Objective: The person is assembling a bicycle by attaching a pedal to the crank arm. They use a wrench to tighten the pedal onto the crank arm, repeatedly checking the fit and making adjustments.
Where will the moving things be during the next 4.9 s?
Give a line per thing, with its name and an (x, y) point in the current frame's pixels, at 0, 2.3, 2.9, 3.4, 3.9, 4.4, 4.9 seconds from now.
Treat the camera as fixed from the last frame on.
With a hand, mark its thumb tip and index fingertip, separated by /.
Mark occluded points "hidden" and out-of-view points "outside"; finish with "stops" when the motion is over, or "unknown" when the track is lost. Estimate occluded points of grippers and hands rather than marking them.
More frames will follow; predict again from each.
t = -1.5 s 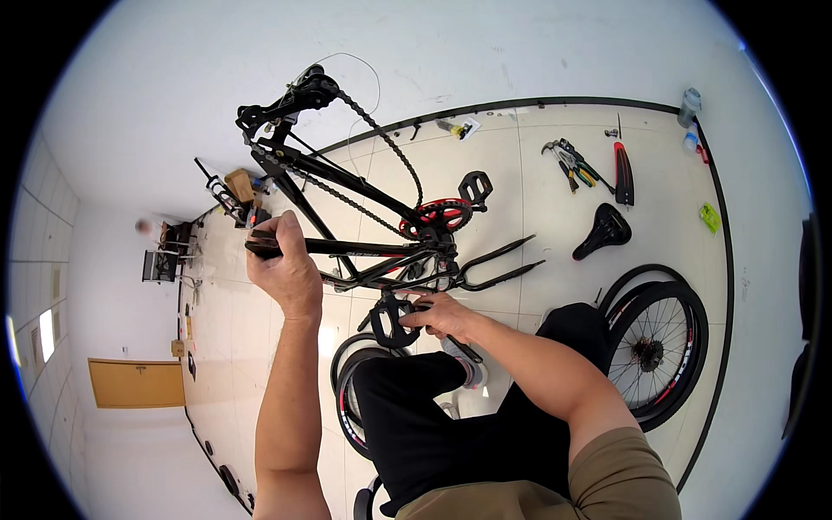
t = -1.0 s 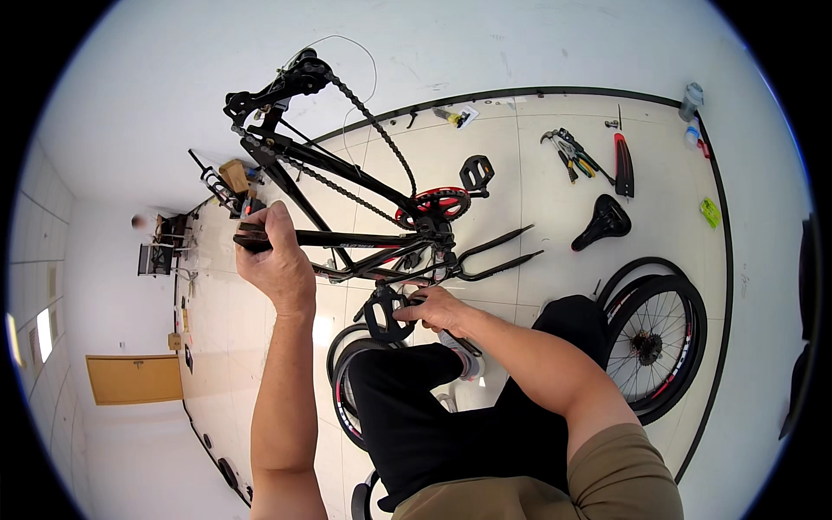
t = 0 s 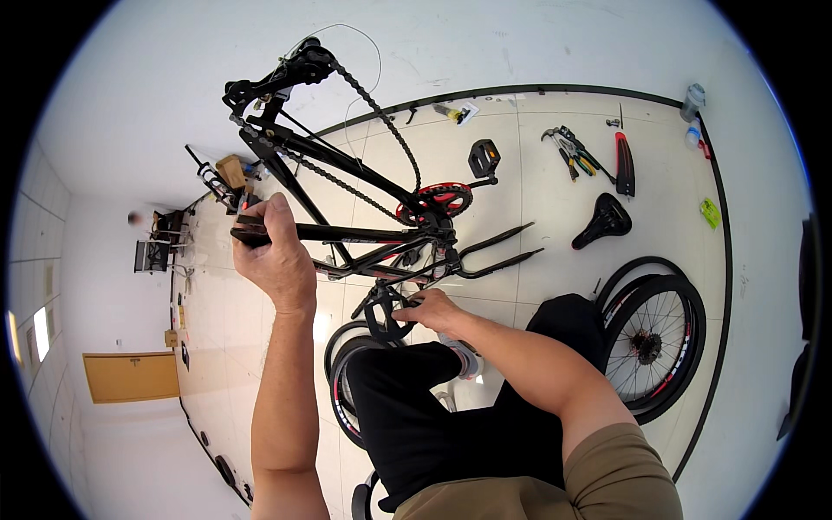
black bicycle frame: (381, 214) (370, 214) (370, 211) (369, 212) (367, 213) (366, 213) (352, 227)
adjustable wrench: (462, 343) (464, 344) (464, 357) (460, 359) (469, 350) (479, 343) (498, 329)
black bicycle pedal: (387, 313) (418, 312) (409, 315) (422, 311) (435, 307) (462, 298) (484, 292)
right hand: (394, 317)/(409, 305) (426, 313)/(444, 307) (424, 328)/(418, 317) (432, 329)/(426, 323) (438, 304)/(437, 302) (460, 289)/(457, 286) (486, 280)/(480, 273)

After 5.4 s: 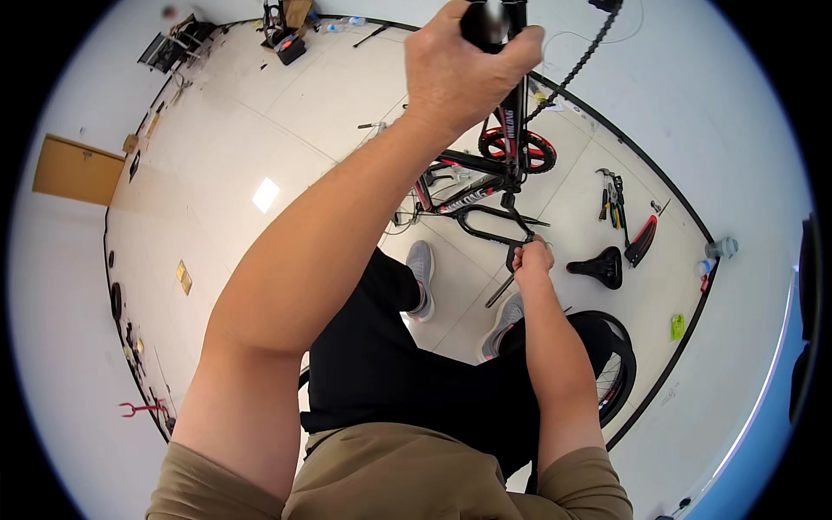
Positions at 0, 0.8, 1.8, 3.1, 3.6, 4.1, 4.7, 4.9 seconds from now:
adjustable wrench: (506, 285) (520, 282) (524, 290) (521, 299) (524, 303) (521, 306) stops
black bicycle pedal: (517, 256) (541, 257) (551, 260) (570, 259) (574, 259) (573, 252) (567, 245) (565, 243)
left hand: (536, 34)/(493, 40) (535, 49)/(494, 51) (543, 49)/(497, 45) (536, 57)/(496, 57) stops
right hand: (528, 248)/(533, 234) (552, 253)/(563, 239) (553, 261)/(571, 249) (575, 271)/(562, 276) (580, 275)/(566, 271) (585, 273)/(566, 272) (581, 269)/(555, 265) (581, 267)/(553, 263)

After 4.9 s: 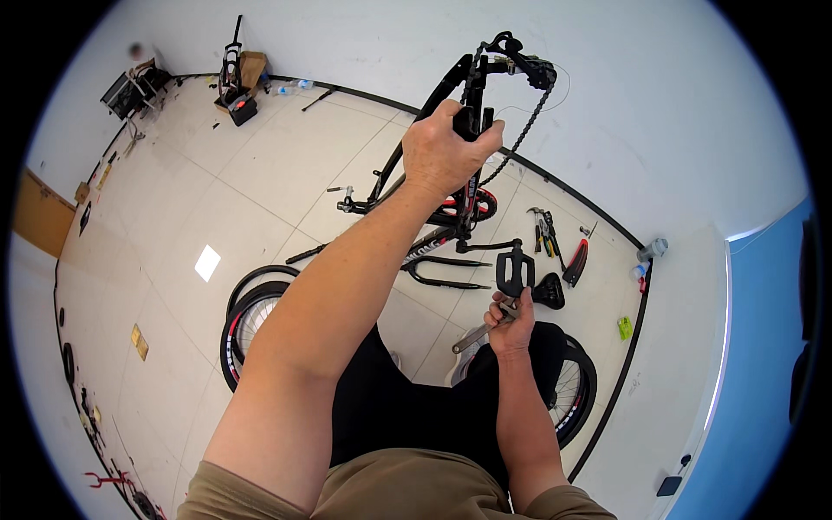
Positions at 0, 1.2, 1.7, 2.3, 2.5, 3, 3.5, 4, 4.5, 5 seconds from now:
black bicycle frame: (467, 198) (469, 195) (469, 193) (468, 194) (470, 194) (470, 195) (469, 193) (470, 193) (472, 191) (484, 181)
adjustable wrench: (482, 330) (470, 331) (465, 330) (447, 330) (444, 328) (448, 328) (450, 324) (447, 321) (440, 320) (438, 311)
black bicycle pedal: (515, 272) (494, 263) (481, 261) (451, 257) (444, 258) (452, 258) (450, 258) (436, 259) (416, 262) (401, 263)
left hand: (495, 128)/(465, 130) (495, 128)/(465, 130) (498, 129)/(466, 131) (500, 130)/(468, 127) (501, 131)/(469, 126) (500, 129)/(467, 123) (497, 126)/(466, 129) (499, 128)/(466, 124) (500, 129)/(467, 126) (474, 122)/(448, 123)
right hand: (531, 288)/(508, 290) (512, 284)/(483, 288) (497, 281)/(469, 292) (463, 278)/(448, 292) (454, 278)/(442, 292) (469, 275)/(452, 290) (474, 274)/(459, 279) (455, 274)/(444, 281) (433, 276)/(427, 285) (408, 276)/(405, 283)

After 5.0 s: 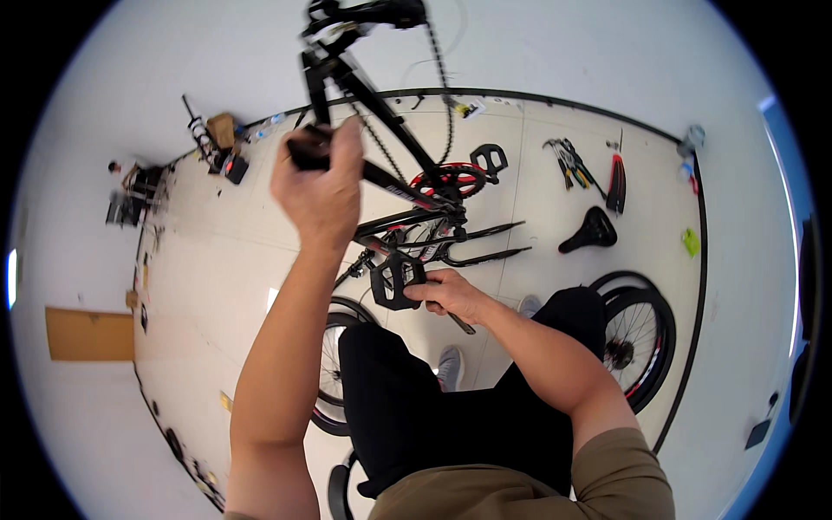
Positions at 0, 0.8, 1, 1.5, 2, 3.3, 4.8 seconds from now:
black bicycle frame: (406, 179) (420, 178) (418, 178) (421, 179) (422, 175) (420, 175) (414, 171)
black bicycle pedal: (397, 281) (386, 288) (386, 291) (394, 291) (404, 290) (434, 288) (482, 276)
left hand: (351, 123)/(330, 140) (332, 129)/(322, 143) (329, 129)/(319, 145) (332, 128)/(320, 143) (326, 126)/(317, 139) (328, 127)/(319, 140) (344, 120)/(330, 138)
right hand: (407, 292)/(410, 297) (399, 300)/(408, 303) (398, 300)/(407, 302) (404, 300)/(419, 302) (413, 300)/(427, 300) (450, 296)/(454, 295) (493, 282)/(502, 279)

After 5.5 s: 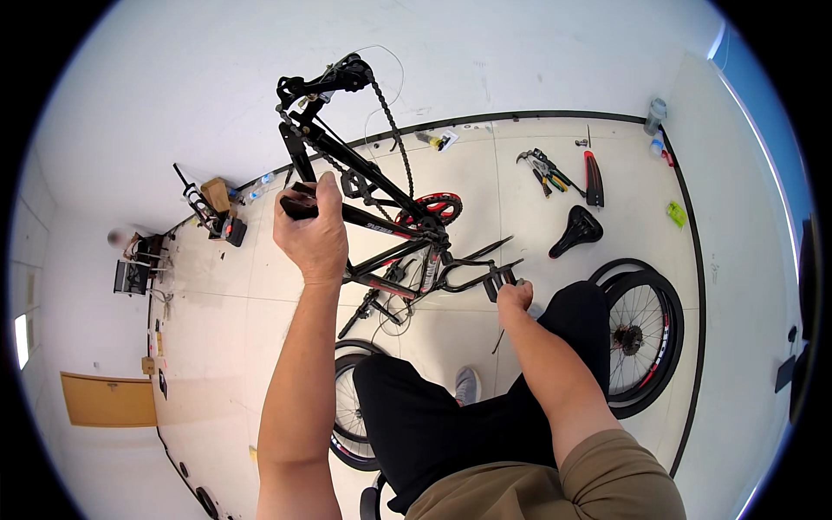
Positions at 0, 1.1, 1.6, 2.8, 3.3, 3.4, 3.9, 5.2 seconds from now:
black bicycle frame: (387, 211) (375, 233) (377, 230) (378, 225) (375, 230) (376, 229) (378, 234) (375, 236)
adjustable wrench: (501, 334) (520, 318) (527, 315) (522, 308) (521, 312) (520, 311) (511, 317) (480, 341)
black bicycle pedal: (501, 282) (522, 268) (525, 258) (521, 253) (517, 250) (515, 250) (504, 253) (502, 261)
left hand: (327, 176)/(319, 194) (347, 172)/(332, 191) (349, 169)/(331, 189) (341, 170)/(326, 186) (347, 170)/(332, 188) (349, 170)/(332, 187) (349, 168)/(333, 185) (357, 170)/(337, 185)
right hand: (509, 289)/(517, 281) (526, 271)/(534, 267) (530, 263)/(537, 261) (528, 262)/(539, 260) (525, 262)/(536, 257) (523, 262)/(535, 257) (509, 267)/(523, 259) (474, 297)/(477, 284)

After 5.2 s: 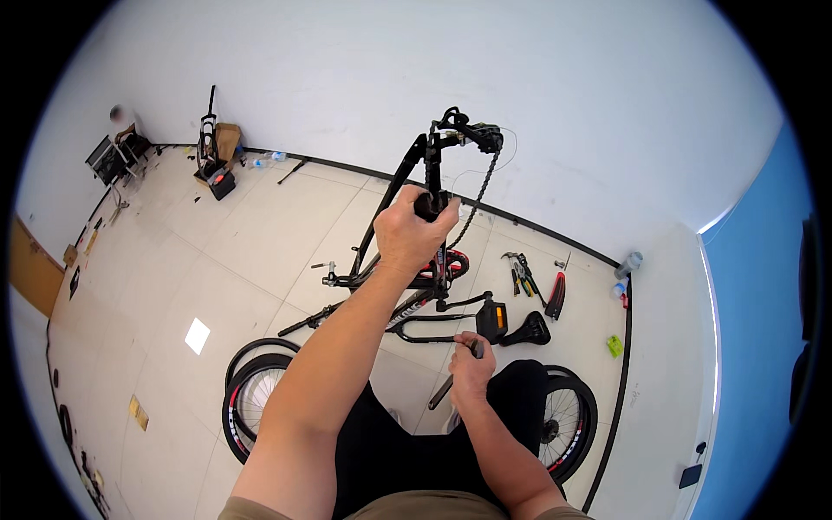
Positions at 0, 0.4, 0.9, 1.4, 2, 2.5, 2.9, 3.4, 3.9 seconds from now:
black bicycle frame: (435, 257) (441, 265) (447, 264) (426, 268) (417, 265) (431, 269) (426, 266) (425, 252) (421, 244)
adjustable wrench: (450, 381) (527, 352) (554, 456) (560, 448) (592, 394) (562, 425) (554, 416) (563, 408) (482, 371)
left hand: (454, 203)/(429, 203) (450, 198)/(423, 197) (446, 192)/(416, 199) (445, 197)/(416, 195) (462, 211)/(429, 205) (444, 205)/(424, 198) (407, 227)/(397, 234) (381, 258)/(375, 247) (385, 281)/(373, 249)
right hand: (459, 343)/(465, 334) (558, 300)/(552, 291) (553, 445)/(548, 449) (558, 441)/(556, 443) (591, 402)/(590, 414) (563, 420)/(556, 415) (554, 414)/(551, 408) (560, 411)/(558, 399) (476, 399)/(473, 389)

